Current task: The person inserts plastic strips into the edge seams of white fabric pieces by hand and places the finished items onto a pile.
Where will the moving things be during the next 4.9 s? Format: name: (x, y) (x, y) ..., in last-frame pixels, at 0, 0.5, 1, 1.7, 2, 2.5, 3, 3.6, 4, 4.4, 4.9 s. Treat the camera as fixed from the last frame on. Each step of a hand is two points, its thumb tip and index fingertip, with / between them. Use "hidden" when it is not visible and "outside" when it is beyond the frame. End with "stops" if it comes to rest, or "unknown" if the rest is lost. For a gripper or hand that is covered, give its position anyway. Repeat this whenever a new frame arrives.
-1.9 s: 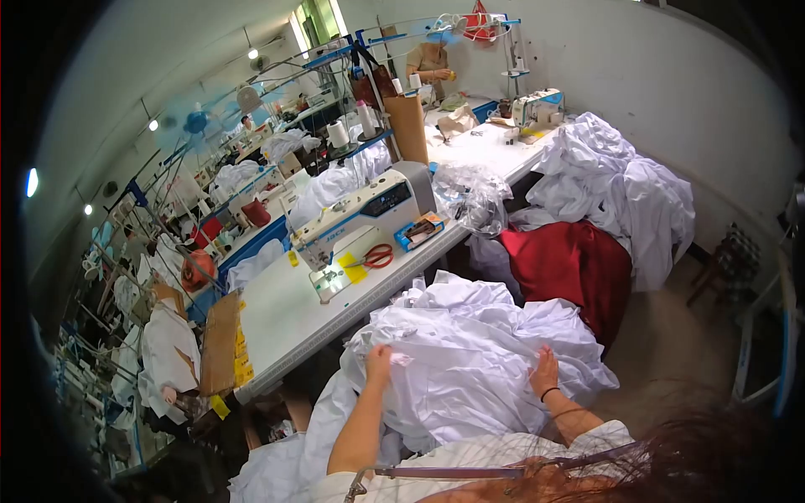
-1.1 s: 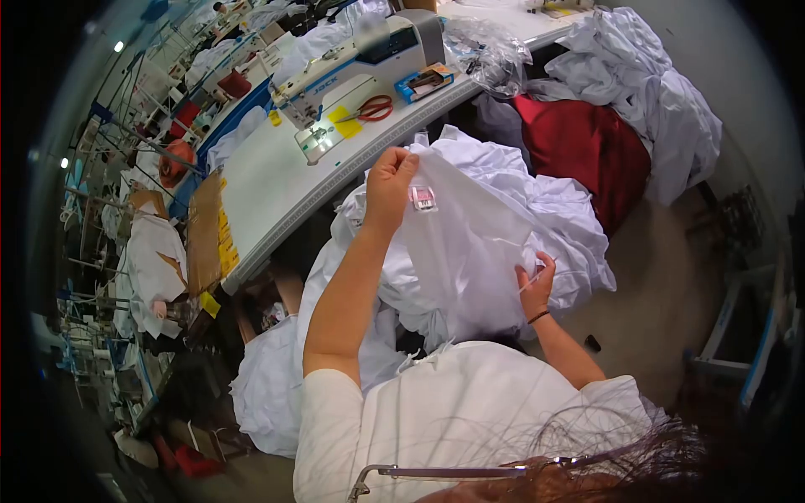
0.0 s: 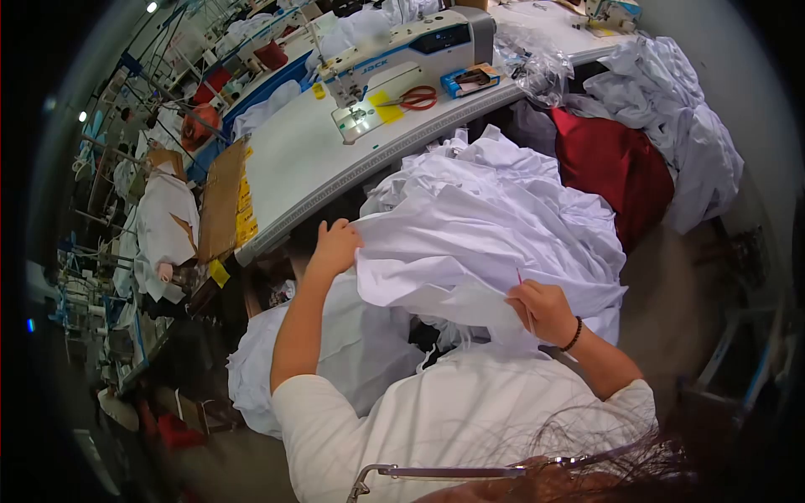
white shirt: (459, 262) (485, 245) (514, 236) (518, 233) (491, 241) (498, 252) (485, 268) (466, 254) (459, 257) (474, 266) (470, 268)
thin plastic strip: (525, 299) (522, 228) (570, 275) (583, 311) (587, 284) (592, 241) (594, 203) (533, 230) (535, 232) (583, 263) (579, 255)
left hand: (350, 250)/(358, 248) (467, 214)/(465, 218) (460, 187)/(456, 187) (390, 130)/(386, 133) (413, 115)/(406, 119) (368, 154)/(368, 154) (330, 236)/(329, 233) (330, 244)/(329, 241) (324, 251)/(320, 246) (317, 235)/(319, 235) (321, 235)/(318, 232)
right hand: (512, 301)/(514, 298) (508, 228)/(511, 219) (548, 282)/(560, 272) (579, 298)/(583, 299) (496, 314)/(514, 305) (577, 304)/(579, 299) (586, 216)/(590, 210) (523, 232)/(525, 229) (519, 226)/(527, 224) (562, 247)/(576, 245) (563, 246)/(569, 241)

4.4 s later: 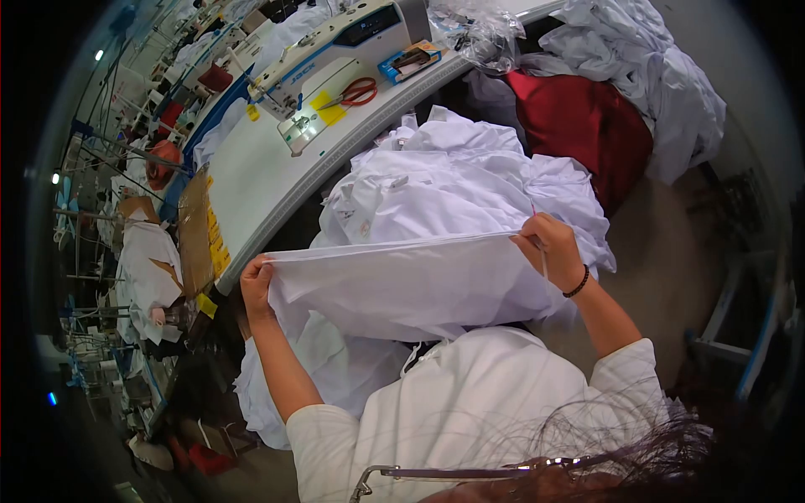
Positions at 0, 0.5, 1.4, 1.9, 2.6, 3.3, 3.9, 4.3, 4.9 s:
white shirt: (409, 283) (406, 285) (353, 316) (414, 299) (429, 284) (430, 272) (438, 258) (429, 275) (434, 273)
thin plastic strip: (542, 254) (535, 246) (587, 297) (479, 266) (494, 261) (538, 201) (496, 176) (507, 224) (483, 212)
left hand: (268, 265)/(271, 265) (271, 266)/(268, 263) (229, 289)/(234, 288) (410, 260)/(400, 237) (406, 254)/(403, 246) (290, 284)/(288, 283) (290, 319)/(287, 317) (291, 325)/(288, 322) (291, 316)/(289, 314)
right hand: (516, 239)/(530, 236) (516, 238)/(522, 232) (545, 262)/(552, 265) (462, 260)/(462, 258) (476, 266)/(479, 252) (523, 231)/(529, 193) (485, 172)/(485, 168) (500, 222)/(497, 216) (479, 215)/(477, 207)

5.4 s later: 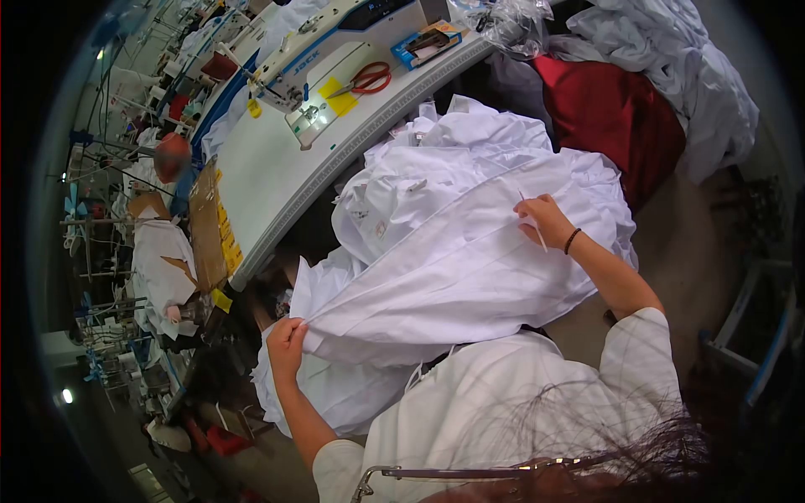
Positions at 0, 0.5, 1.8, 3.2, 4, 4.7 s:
white shirt: (453, 277) (457, 266) (453, 337) (312, 427) (297, 402) (304, 396)
thin plastic strip: (533, 221) (539, 183) (697, 353) hidden (389, 354) (389, 358)
left hand: (303, 327)/(301, 326) (305, 327)/(302, 325) (216, 301)/(216, 300) (200, 365)/(200, 361) (196, 375)/(196, 377) (357, 351)/(353, 349)
right hand: (523, 227)/(520, 215) (529, 178)/(530, 176) (665, 341)/(683, 348) unknown

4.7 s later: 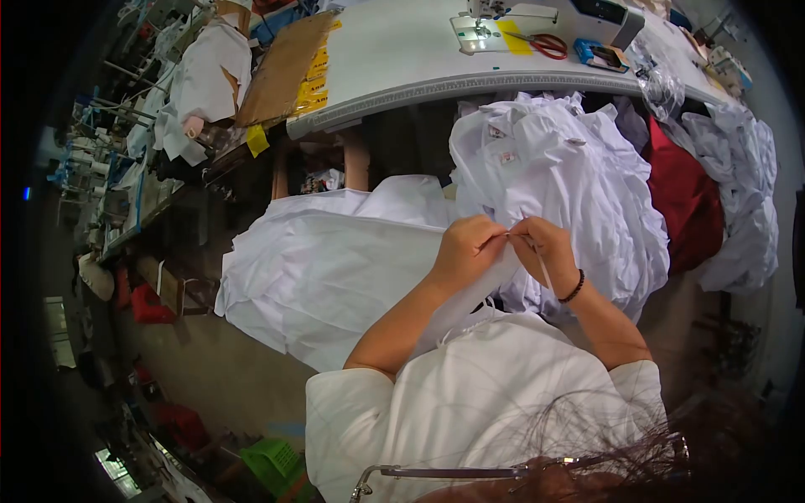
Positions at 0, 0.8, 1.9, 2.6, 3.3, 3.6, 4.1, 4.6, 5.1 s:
white shirt: (358, 277) (351, 290) (350, 282) (414, 237) (376, 246) stops
white shirt: (560, 189) (560, 189) (560, 189) (560, 189) (581, 223) (604, 200) (782, 213) (586, 204) (565, 207)
thin plastic strip: (541, 262) (523, 245) (518, 238) (619, 253) (629, 267) (614, 306) (626, 295) (640, 280) (668, 254)
left hand: (502, 241)/(503, 236) (489, 262)/(492, 257) (484, 258)/(487, 251) (394, 102)/(393, 97) (537, 152)/(547, 143) (678, 108)/(684, 96) outside (522, 202)/(525, 197) (504, 215)/(505, 212)
right hand: (520, 238)/(517, 231) (511, 249)/(509, 257) (504, 241)/(504, 251) (613, 232)/(620, 227) (609, 274)/(632, 250) (614, 290)/(626, 279) (773, 351)/(784, 355) (630, 272)/(638, 266) (612, 271)/(616, 264)

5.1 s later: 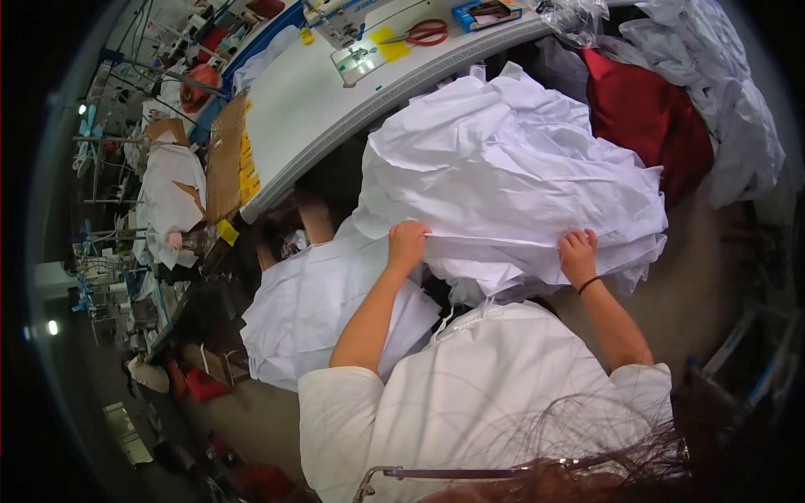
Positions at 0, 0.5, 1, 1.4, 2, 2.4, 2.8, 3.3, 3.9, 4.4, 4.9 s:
white shirt: (497, 195) (508, 200) (500, 196) (510, 196) (514, 205) (511, 202) (493, 205) (498, 224) (493, 231) (457, 239) (475, 218)
thin plastic strip: (608, 219) (636, 174) (618, 193) (626, 198) (579, 248) (636, 201) (588, 208) (649, 237) (645, 237) (618, 225) (594, 222)
left hand: (422, 235)/(423, 231) (438, 213)/(439, 203) (439, 231)/(436, 226) (426, 190)/(423, 190) (404, 183)/(399, 182) (390, 216)/(387, 216) (379, 221)/(376, 220) (323, 184)/(323, 183) (312, 193)/(308, 188) (309, 172)/(307, 170) (558, 234)/(557, 222)
right hand: (563, 248)/(563, 241) (630, 151)/(635, 150) (614, 181)/(617, 181) (612, 199)/(617, 192) (571, 240)/(583, 228) (625, 207)/(628, 204) (579, 210)/(583, 203) (622, 240)/(639, 242) (623, 242)/(634, 239) (603, 242)/(606, 244) (585, 237)/(584, 236)

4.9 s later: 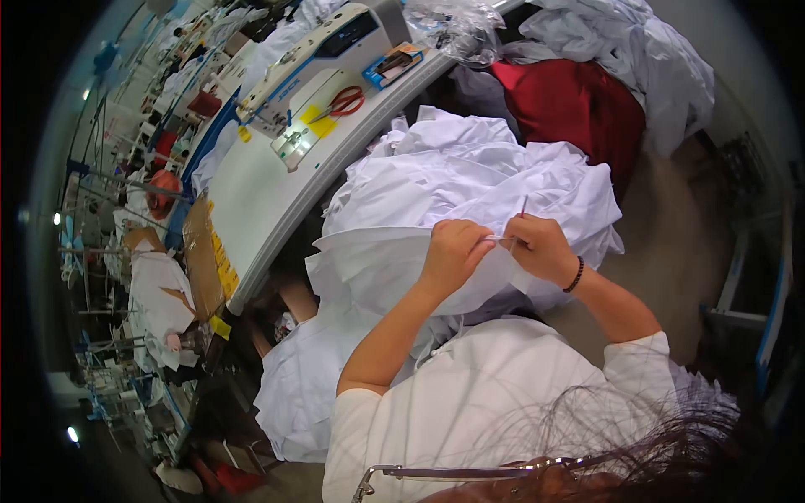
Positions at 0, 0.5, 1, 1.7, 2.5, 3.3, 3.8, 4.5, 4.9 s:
white shirt: (421, 258) (429, 257) (417, 266) (424, 269) (449, 263) (474, 260) (474, 255) (345, 326) (217, 467)
thin plastic strip: (518, 224) (514, 235) hidden hidden hidden (639, 231) (644, 211) (765, 199) (633, 399)
left hand: (489, 246)/(484, 236) (309, 252)/(308, 250) (301, 215)/(299, 215) (298, 222)/(297, 221) (275, 241)/(275, 239) (259, 253)/(260, 253) (261, 255)/(262, 257) (192, 312)/(197, 309) (131, 486)/(126, 481)
right hand: (516, 240)/(513, 239) (506, 261)/(501, 248) (506, 251)/(519, 246) (520, 290)/(517, 287) (584, 255)/(584, 254) (623, 227)/(637, 232) (625, 217)/(628, 214) (749, 152)/(751, 147) (525, 348)/(520, 272)

